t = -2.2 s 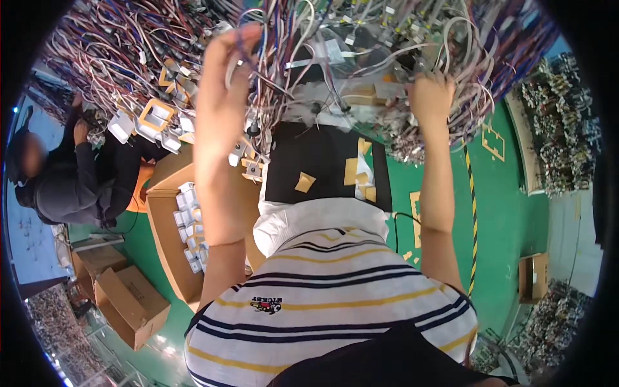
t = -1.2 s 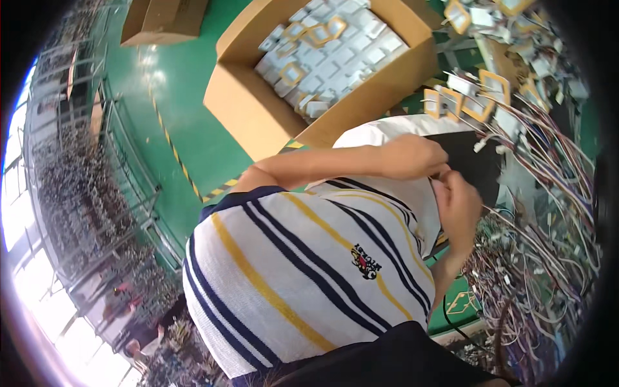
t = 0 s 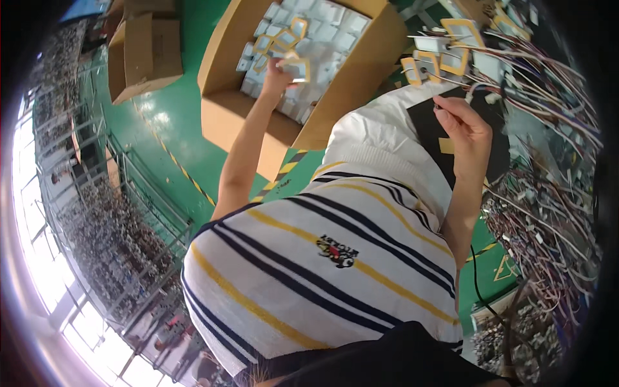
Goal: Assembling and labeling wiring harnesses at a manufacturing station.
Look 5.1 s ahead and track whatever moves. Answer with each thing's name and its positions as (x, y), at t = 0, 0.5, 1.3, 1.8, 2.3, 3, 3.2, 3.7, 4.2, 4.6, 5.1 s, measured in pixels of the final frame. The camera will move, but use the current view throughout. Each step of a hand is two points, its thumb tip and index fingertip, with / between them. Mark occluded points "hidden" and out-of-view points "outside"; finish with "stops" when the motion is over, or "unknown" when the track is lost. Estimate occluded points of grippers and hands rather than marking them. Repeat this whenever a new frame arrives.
white plastic housing with yellow rim: (295, 71) (407, 74) (450, 96) (471, 88) hidden hidden hidden hidden hidden hidden hidden
multicolored wiring harness: (439, 106) (453, 99) (480, 108) (484, 115) (489, 152) (503, 159) (503, 158) (502, 160) (489, 162) (493, 161) (504, 162)
left hand: (297, 73)/(294, 61) (409, 73)/(419, 52) (438, 90)/(443, 64) (459, 98)/(466, 93) (465, 116)/(463, 115) (501, 143)/(498, 147) (501, 142)/(501, 143) (506, 119)/(502, 146) (489, 98)/(507, 165) (501, 119)/(510, 168) (502, 144)/(501, 157)
right hand: (441, 113)/(438, 100) (449, 104)/(452, 91) (485, 119)/(488, 111) (487, 120)/(501, 124) (486, 177)/(515, 154) (506, 170)/(504, 174) (507, 169)/(505, 171) (506, 169)/(504, 170) (495, 170)/(498, 171) (496, 167)/(498, 170) (517, 181)/(521, 177)

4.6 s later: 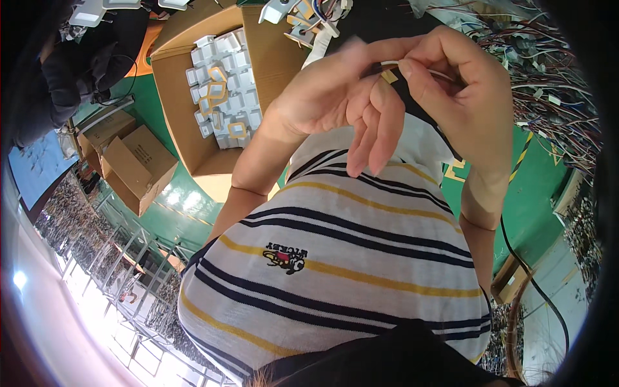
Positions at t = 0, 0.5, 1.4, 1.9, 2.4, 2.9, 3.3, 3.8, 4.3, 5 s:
white plastic housing with yellow rim: hidden hidden hidden (451, 61) (451, 65) (460, 74) (479, 75) (496, 71) (488, 79) (486, 85)
multicolored wiring harness: (392, 64) (410, 51) (449, 46) (426, 77) (427, 87) (432, 92) (464, 96) (460, 102) (466, 78) (517, 81)
black foam adhesive square: hidden hidden hidden hidden hidden (435, 117) (495, 79) (469, 89) (448, 91) hidden
left hand: (337, 21)/(430, 50) (367, 41)/(412, 48) (438, 52)/(439, 48) (428, 71)/(432, 74) (435, 79)/(439, 82) (447, 86)/(445, 85) (452, 105)/(451, 102) (451, 101)/(454, 103) (428, 95)/(425, 94) (393, 54)/(389, 54)
right hand: (407, 66)/(413, 66) (452, 58)/(452, 49) (463, 55)/(469, 54) (429, 110)/(432, 102) (434, 129)/(433, 120) (444, 131)/(444, 127) (497, 99)/(508, 87) (481, 99)/(491, 83) (484, 84)/(498, 60) (407, 71)/(401, 56)

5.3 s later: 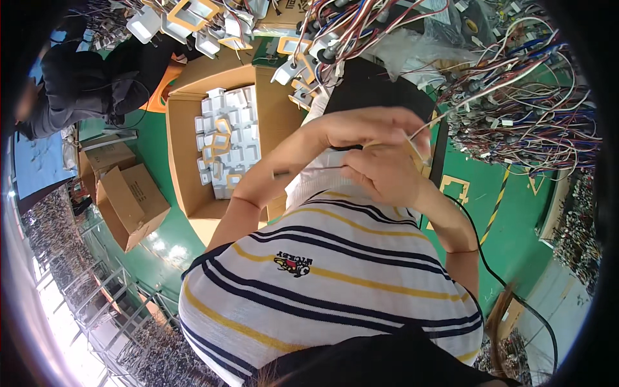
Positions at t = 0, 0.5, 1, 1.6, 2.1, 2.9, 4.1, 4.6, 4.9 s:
white plastic housing with yellow rim: (418, 147) (378, 149) (368, 206) (369, 221) (363, 115) (369, 105) hidden hidden (328, 99)
multicolored wiring harness: (450, 111) (434, 103) (444, 210) (422, 158) (387, 75) (371, 123) (407, 74) (367, 53) (367, 53)
multicolored wiring harness: hidden hidden hidden hidden hidden hidden hidden (542, 72) (522, 107)
left hand: (404, 129)/(425, 132) (390, 154)/(395, 144) (379, 199)/(390, 181) (375, 217)/(393, 185) (359, 103)/(366, 90) (365, 88)/(368, 76) (448, 105)/(463, 116) unknown
right hand: (345, 179)/(345, 163) (422, 106)/(415, 103) (386, 184)/(386, 173) (387, 181)/(384, 183) (388, 147)/(375, 144) (382, 149)/(374, 137) (342, 180)/(364, 165) (552, 72)/(534, 39) unknown

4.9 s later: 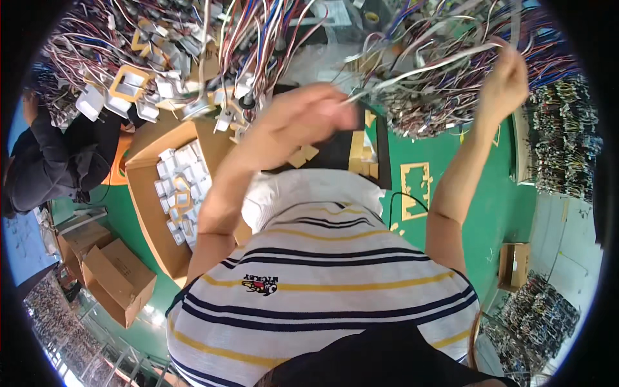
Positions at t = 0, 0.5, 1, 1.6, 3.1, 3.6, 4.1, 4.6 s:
white plastic housing with yellow rim: hidden hidden (219, 179) (198, 166) (273, 152) (302, 147) hidden hidden
multicolored wiring harness: (426, 68) (316, 154) (297, 149) (264, 148) (293, 145) (299, 136) (307, 126) (309, 129)
left hand: (338, 112)/(344, 125) (302, 171)/(298, 163) (210, 172)/(207, 170) (194, 177)/(195, 168) (280, 156)/(279, 145) (290, 144)/(286, 138) (295, 126)/(302, 126) (298, 133)/(293, 130)
right hand: (506, 49)/(498, 38) (321, 162)/(320, 156) (301, 147)/(286, 148) (273, 153)/(265, 142) (296, 143)/(295, 136) (303, 161)/(283, 115) (316, 128)/(322, 126) (318, 129)/(321, 128)

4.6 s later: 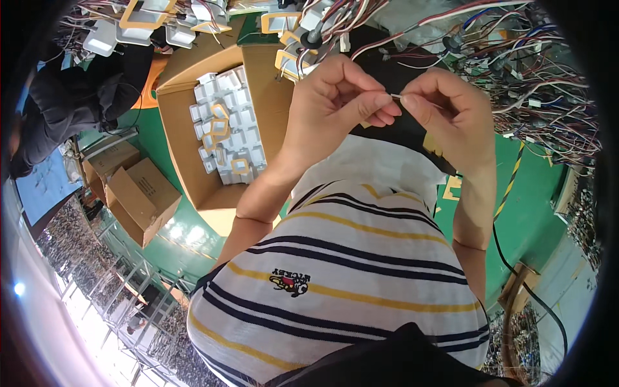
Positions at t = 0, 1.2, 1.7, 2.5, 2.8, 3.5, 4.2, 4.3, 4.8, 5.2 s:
white plastic housing with yellow rim: hidden hidden hidden hidden hidden (483, 76) (463, 63) (463, 63) (459, 81) (452, 94)
multicolored wiring harness: (397, 96) (384, 114) (380, 115) (394, 87) (392, 96) (441, 64) (431, 62) (431, 62) (422, 95) (436, 112)
black foam adhesive square: hidden hidden hidden hidden hidden hidden (433, 103) (436, 99) (469, 123) (456, 114)
left hand: (382, 97)/(375, 90) (295, 67)/(422, 91) (323, 77)/(416, 93) (348, 83)/(396, 79) (353, 98)/(404, 90) (425, 67)/(427, 70) (424, 61)/(428, 62) (426, 59)/(430, 61) (424, 81)/(426, 85) (425, 114)/(421, 114)
right hand: (409, 100)/(411, 98) (404, 114)/(405, 116) (399, 114)/(405, 116) (436, 95)/(433, 83) (434, 96)/(433, 87) (447, 104)/(452, 98) (434, 97)/(431, 94) (435, 96)/(432, 92) (481, 135)/(481, 130) (450, 134)/(462, 133)

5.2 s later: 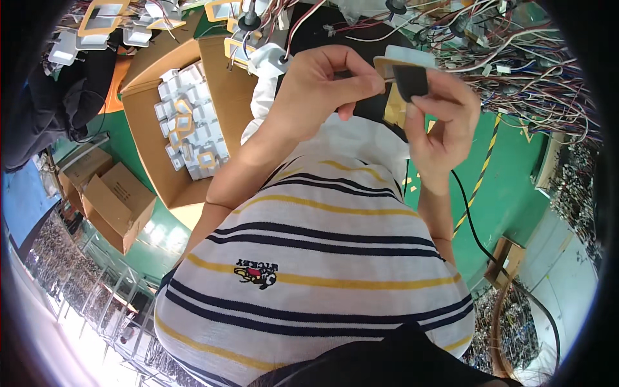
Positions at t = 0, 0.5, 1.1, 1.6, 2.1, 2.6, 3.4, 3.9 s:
white plastic housing with yellow rim: (404, 62) (403, 68) hidden hidden (334, 115) (322, 109) (319, 116) (328, 149)
multicolored wiring harness: (389, 81) (381, 83) (463, 58) (361, 51) (371, 59) (341, 77) (398, 105) (401, 130)
black foam adhesive square: (411, 82) (394, 82) (367, 70) hidden hidden hidden hidden hidden
left hand: (376, 85)/(372, 86) (374, 85)/(368, 85) (351, 74)/(347, 70) (347, 74)/(341, 69) (348, 33)/(372, 48) (328, 126)/(364, 97) (330, 125)/(341, 95) (335, 159)/(344, 127)
right hand: (407, 104)/(419, 100) (390, 106)/(400, 98) (376, 85)/(366, 49) (365, 73)/(359, 61) (336, 100)/(336, 94) (336, 106)/(342, 41) (341, 91)/(338, 86) (341, 115)/(343, 109)

